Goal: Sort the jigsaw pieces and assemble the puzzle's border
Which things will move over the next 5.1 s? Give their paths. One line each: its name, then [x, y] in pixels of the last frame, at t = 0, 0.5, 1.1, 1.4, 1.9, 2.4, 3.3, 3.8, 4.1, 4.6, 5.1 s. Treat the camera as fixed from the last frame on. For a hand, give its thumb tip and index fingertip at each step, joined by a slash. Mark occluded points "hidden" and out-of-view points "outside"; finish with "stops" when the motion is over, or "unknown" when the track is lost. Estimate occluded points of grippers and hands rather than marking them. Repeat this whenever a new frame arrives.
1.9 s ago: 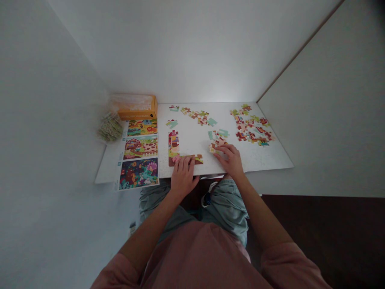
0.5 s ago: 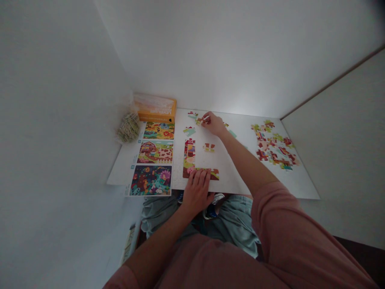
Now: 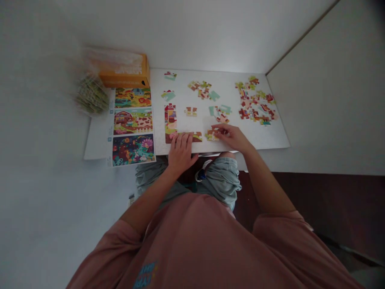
pink and maroon cow-patterned puzzle piece: [223, 119] [223, 119] [223, 119] [223, 119] [223, 119] [223, 119] [224, 119] [222, 121] [222, 123] [220, 124] [214, 124]
left hand: [198, 153]/[196, 134] [198, 155]/[197, 138] [194, 155]/[193, 139] [197, 154]/[197, 139] [202, 154]/[205, 138] [202, 154]/[205, 137] [204, 154]/[206, 136] [206, 154]/[207, 137] [206, 154]/[208, 136] [207, 155]/[208, 137] [208, 159]/[205, 137]
right hand: [220, 134]/[215, 127] [221, 146]/[221, 134] [215, 145]/[215, 137] [214, 143]/[213, 134] [215, 142]/[212, 134] [214, 143]/[209, 137] [230, 129]/[234, 117] [231, 129]/[233, 119] [230, 130]/[233, 120] [229, 131]/[230, 118] [226, 132]/[219, 128]

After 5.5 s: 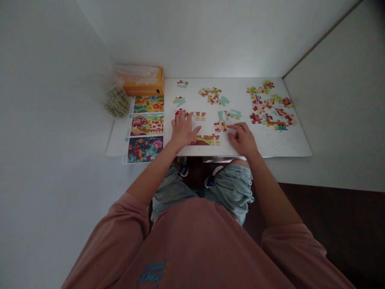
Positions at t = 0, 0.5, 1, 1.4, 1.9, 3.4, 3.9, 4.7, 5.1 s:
brown and cream fence puzzle piece: [200, 116] [202, 116] [218, 134] [222, 139] [223, 140] stops
pink and maroon cow-patterned puzzle piece: [220, 127] [223, 126] [223, 126] [223, 126] [223, 126] [224, 126] [244, 129] [229, 123] [236, 123]
left hand: [201, 129]/[195, 115] [205, 120]/[201, 112] [226, 143]/[227, 131] [221, 154]/[224, 141] [221, 153]/[227, 141] [220, 152]/[225, 138] [221, 153]/[226, 138] [218, 151]/[218, 135] [198, 142]/[197, 130]
right hand: [235, 136]/[230, 127] [235, 135]/[232, 126] [239, 139]/[237, 130] [234, 140]/[234, 135] [234, 140]/[234, 135] [230, 131]/[232, 123] [254, 131]/[254, 126] [243, 124]/[243, 123] [247, 122]/[249, 120]

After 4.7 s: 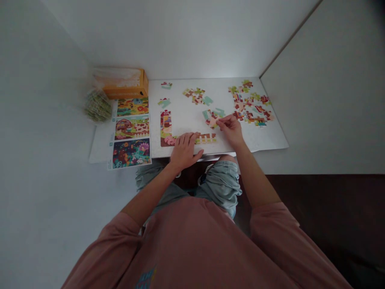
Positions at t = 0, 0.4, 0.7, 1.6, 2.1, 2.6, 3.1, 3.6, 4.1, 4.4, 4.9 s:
pink and maroon cow-patterned puzzle piece: [212, 122] [219, 122] [218, 121] [195, 122] stops
left hand: [202, 150]/[200, 134] [182, 143]/[180, 130] [182, 143]/[176, 127] [185, 143]/[182, 130] [183, 142]/[180, 129] [182, 142]/[179, 130] [141, 136]/[141, 128] [116, 141]/[116, 137] [117, 141]/[115, 136] [124, 144]/[118, 135] [125, 143]/[121, 134]
right hand: [223, 122]/[223, 121] [227, 121]/[229, 119] [225, 121]/[227, 118] [203, 120]/[201, 117] [219, 119]/[217, 116] [221, 125]/[218, 122] [221, 126]/[218, 122] [219, 127]/[216, 123] [218, 127]/[216, 124] [218, 126]/[216, 122] [220, 124]/[217, 121]

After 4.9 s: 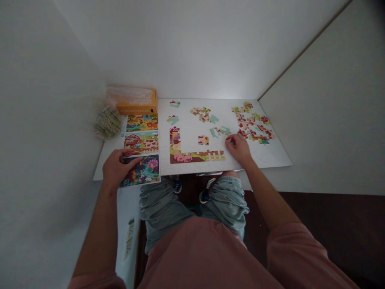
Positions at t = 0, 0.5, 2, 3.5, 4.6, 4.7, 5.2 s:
brown and green corner puzzle piece: [196, 111] [196, 111] [196, 111] [229, 152] stops
red and cream patterned puzzle piece: [205, 117] [204, 117] [197, 122] stops
left hand: [139, 162]/[134, 152] [140, 158]/[136, 150] [144, 158]/[139, 149] [241, 175]/[238, 158] [174, 166]/[173, 156] [167, 166]/[165, 157] [176, 165]/[174, 160]
right hand: [231, 143]/[228, 140] [207, 126]/[205, 117] [251, 149]/[247, 142] [246, 160]/[241, 150] [241, 159]/[237, 152] [240, 159]/[237, 151] [238, 159]/[235, 152]

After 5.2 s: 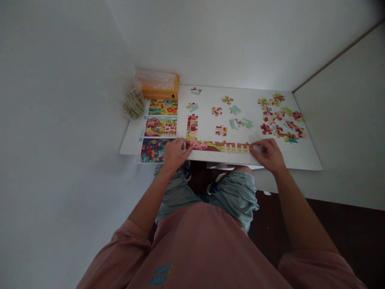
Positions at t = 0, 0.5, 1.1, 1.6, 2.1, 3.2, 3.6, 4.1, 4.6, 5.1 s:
pink and maroon cow-patterned puzzle piece: [221, 131] [221, 131] [221, 131] [221, 131] [221, 131] [221, 131] [221, 131] [228, 130] [253, 133] [251, 135]
left hand: [193, 148]/[191, 143] [193, 148]/[192, 139] [193, 148]/[193, 139] [192, 149]/[192, 140] [191, 149]/[192, 140] [207, 150]/[206, 148] [207, 150]/[207, 145] [207, 150]/[207, 146] [211, 150]/[211, 145] [213, 150]/[212, 145]
right hand: [257, 151]/[255, 144] [257, 151]/[255, 144] [257, 151]/[256, 143] [257, 151]/[256, 144] [257, 151]/[255, 144] [256, 149]/[256, 142] [230, 138]/[230, 127] [236, 133]/[236, 127] [264, 137]/[266, 132] [266, 137]/[267, 133]

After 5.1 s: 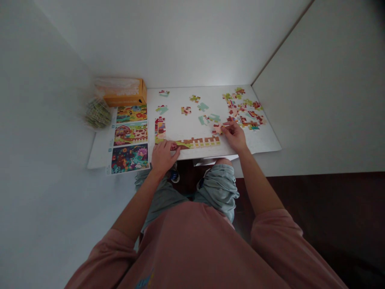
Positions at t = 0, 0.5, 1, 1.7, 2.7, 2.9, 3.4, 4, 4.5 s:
pink and maroon cow-patterned puzzle piece: [217, 129] [214, 132] [216, 130] [212, 134] stops
right hand: [226, 130]/[226, 126] [223, 132]/[224, 129] [223, 130]/[224, 127] [218, 133]/[218, 128] [217, 133]/[215, 129] [219, 138]/[214, 132] [215, 148]/[215, 136] [212, 151]/[212, 138] [213, 149]/[209, 139]

